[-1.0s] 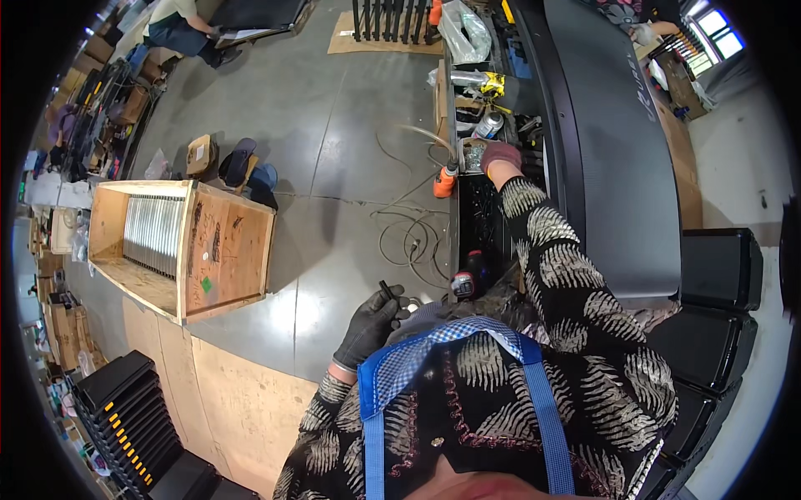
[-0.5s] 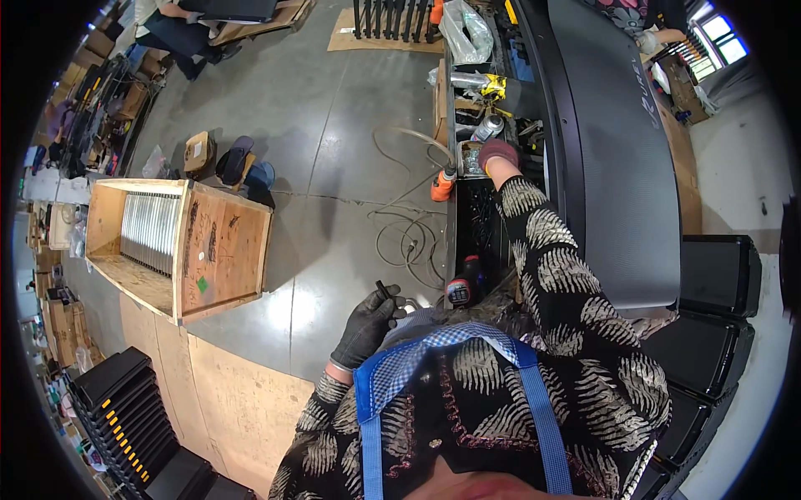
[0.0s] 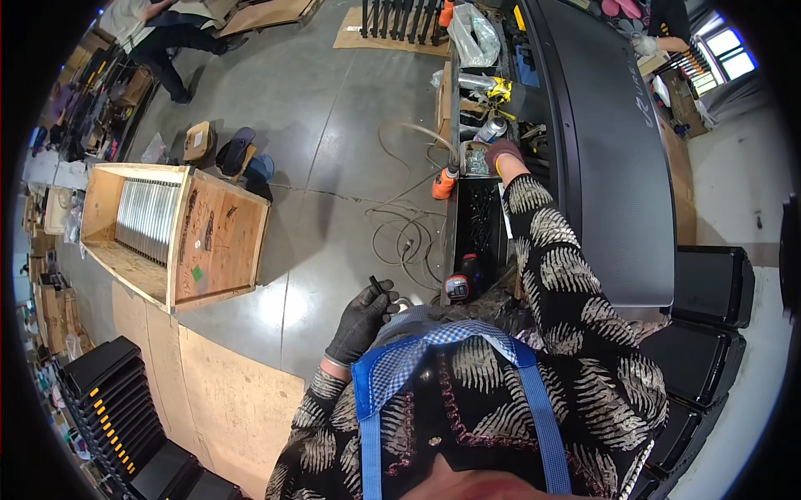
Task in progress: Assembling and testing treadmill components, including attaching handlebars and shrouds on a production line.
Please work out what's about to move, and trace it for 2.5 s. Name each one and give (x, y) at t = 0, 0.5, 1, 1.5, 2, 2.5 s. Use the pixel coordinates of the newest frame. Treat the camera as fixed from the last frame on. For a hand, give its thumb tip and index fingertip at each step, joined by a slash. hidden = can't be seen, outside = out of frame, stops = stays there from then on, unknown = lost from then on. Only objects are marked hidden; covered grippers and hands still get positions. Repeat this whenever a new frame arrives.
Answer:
black bolts: (377, 286) (374, 292) (423, 291) (450, 329) (453, 331) (458, 328)
small metal washer: hidden hidden (440, 273) (457, 324) hidden hidden
left hand: (385, 295)/(391, 284) (384, 296)/(392, 284) (420, 310)/(417, 270) (449, 345)/(449, 300) (448, 345)/(450, 300) (454, 348)/(452, 293)
right hand: (490, 158)/(493, 155) (490, 148)/(492, 145) (449, 271)/(442, 269) (463, 331)/(463, 322) (466, 348)/(463, 346) (474, 325)/(468, 314)

